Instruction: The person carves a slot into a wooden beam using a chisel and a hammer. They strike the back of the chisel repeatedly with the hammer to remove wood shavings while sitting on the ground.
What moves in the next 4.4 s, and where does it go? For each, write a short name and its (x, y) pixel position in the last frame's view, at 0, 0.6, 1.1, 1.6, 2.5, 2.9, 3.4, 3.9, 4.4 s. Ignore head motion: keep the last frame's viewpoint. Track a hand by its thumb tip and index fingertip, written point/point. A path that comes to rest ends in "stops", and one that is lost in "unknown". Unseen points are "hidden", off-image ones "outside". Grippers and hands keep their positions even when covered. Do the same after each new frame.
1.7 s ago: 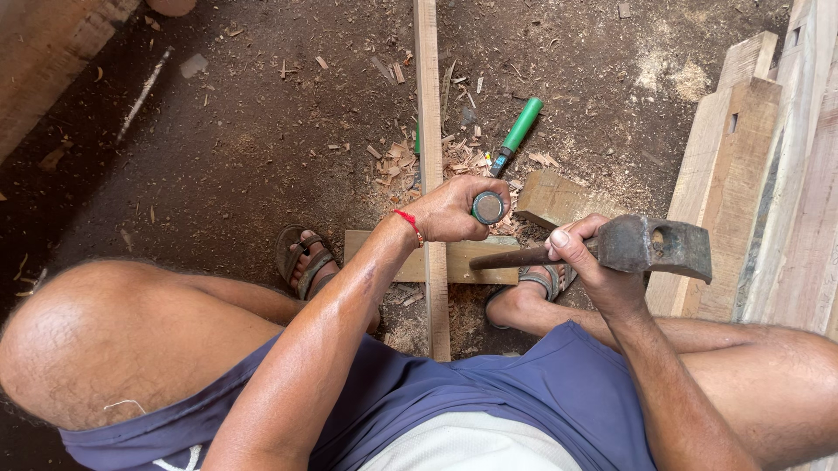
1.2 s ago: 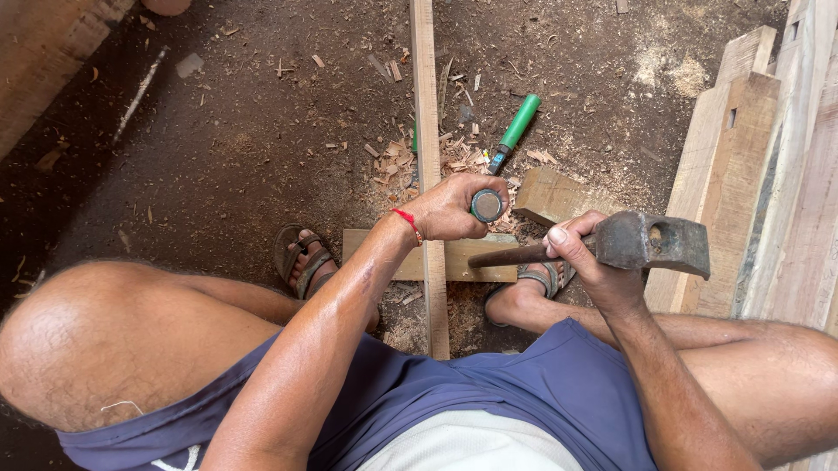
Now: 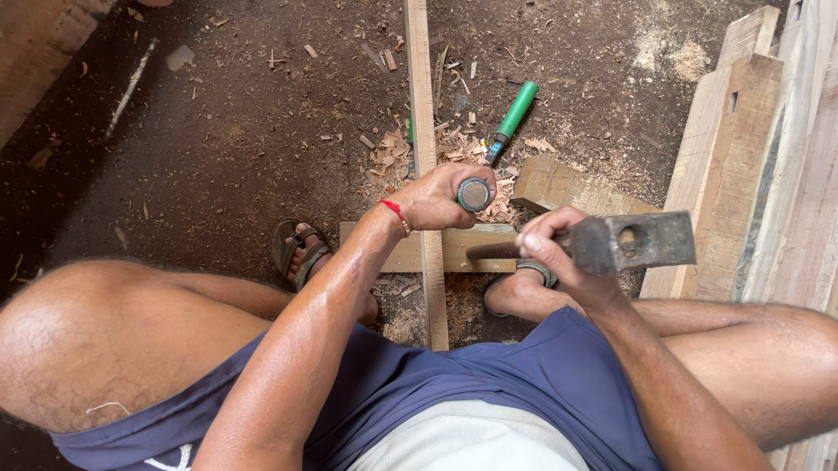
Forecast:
green-handled chisel with round metal cap: (473, 195) (468, 198) (464, 198) (458, 202) (461, 211) (459, 209) (441, 199) (453, 203) (486, 180)
adze-style hammer with dark wooden handle: (596, 245) (564, 204) (548, 205) (552, 207) (566, 215) (562, 224) (520, 202) (576, 258) (579, 256)
left hand: (471, 224)/(485, 203) (468, 225)/(481, 208) (471, 224)/(492, 198) (471, 225)/(483, 205) (459, 236)/(473, 220) (458, 234)/(476, 216) (458, 223)/(469, 207) (455, 224)/(469, 209) (491, 213)/(511, 188)
right hand: (527, 240)/(535, 243) (509, 217)/(521, 195) (498, 227)/(512, 201) (520, 205)/(523, 191) (510, 215)/(510, 206) (507, 216)/(509, 206) (504, 213)/(507, 194) (500, 245)/(522, 249) (503, 244)/(525, 249)

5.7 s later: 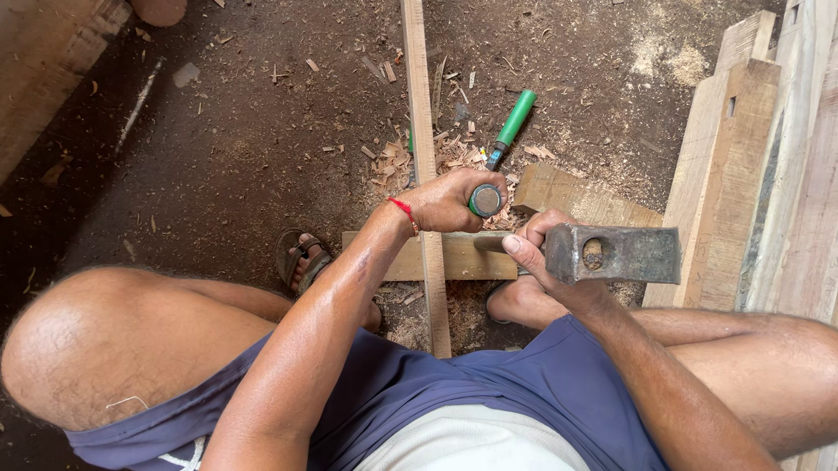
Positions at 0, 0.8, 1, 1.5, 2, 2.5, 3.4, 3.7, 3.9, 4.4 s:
green-handled chisel with round metal cap: (484, 201) (476, 199) (471, 203) (455, 209) (448, 206) (452, 207) (471, 185) (470, 189) (472, 189) (471, 197)
adze-style hammer with dark wooden handle: (583, 253) (577, 250) (570, 221) (540, 221) (531, 228) (530, 210) (588, 231) (584, 232) (578, 229) (586, 201)
left hand: (480, 230)/(501, 209) (474, 229)/(488, 210) (472, 231)/(487, 210) (465, 232)/(493, 204) (467, 237)/(479, 216) (465, 239)/(483, 210) (478, 212)/(487, 187) (475, 217)/(487, 190) (475, 217)/(488, 190) (471, 220)/(481, 199)
right hand: (509, 242)/(528, 249) (504, 237)/(524, 239) (519, 209)/(523, 206) (505, 206)/(499, 197) (492, 214)/(485, 208) (497, 206)/(500, 203) (518, 226)/(540, 222) (514, 226)/(535, 223) (509, 225)/(530, 225) (517, 190)/(532, 180)

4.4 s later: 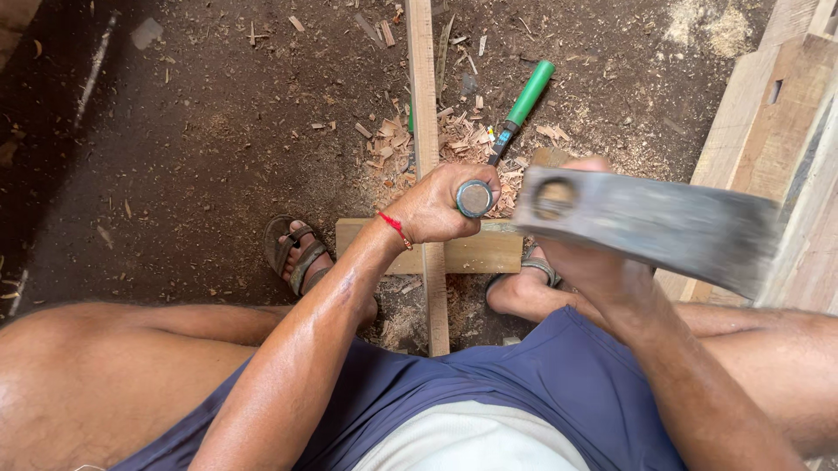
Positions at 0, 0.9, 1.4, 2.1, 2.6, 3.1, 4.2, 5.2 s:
green-handled chisel with round metal cap: (474, 199) (449, 209) (459, 180) (474, 190) (473, 200) (455, 194) (444, 173) (427, 235)
adze-style hammer with dark wooden handle: (609, 222) (552, 237) (605, 260) (622, 269) (629, 250) (549, 225) (616, 269) (611, 240)
left hand: (473, 225)/(486, 203) (476, 223)/(488, 195) (473, 214)/(486, 191) (477, 221)/(492, 197) (472, 226)/(490, 205) (483, 230)/(499, 197) (463, 202)/(459, 156) (453, 247)/(449, 232)
right hand: (527, 203)/(546, 193) (515, 219)/(517, 212) (524, 234)/(546, 235) (550, 253)/(566, 257) (533, 235)/(561, 227) (508, 214)/(518, 208) (540, 239)/(563, 243) (525, 232)/(545, 237)

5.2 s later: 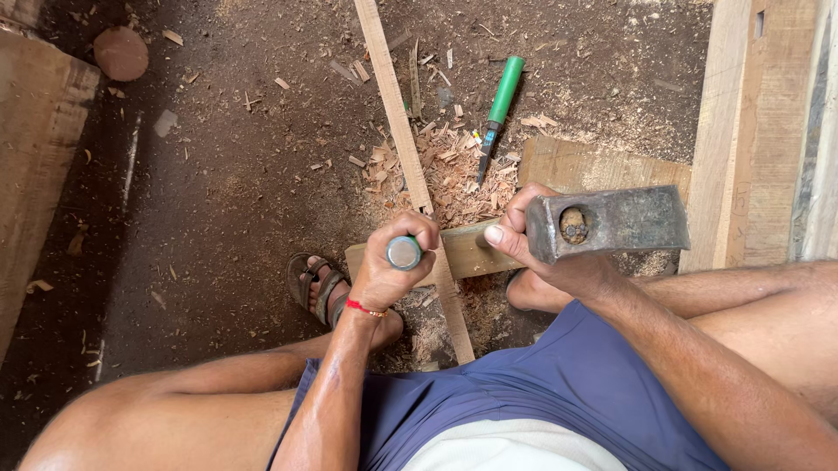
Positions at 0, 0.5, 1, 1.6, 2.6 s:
adze-style hammer with dark wooden handle: (579, 224) (577, 225) (572, 226) (572, 227) (500, 244)
right hand: (492, 233)/(515, 232) (489, 235)/(514, 235) (486, 238)/(510, 237) (486, 237)/(510, 237) (470, 249)/(467, 234)

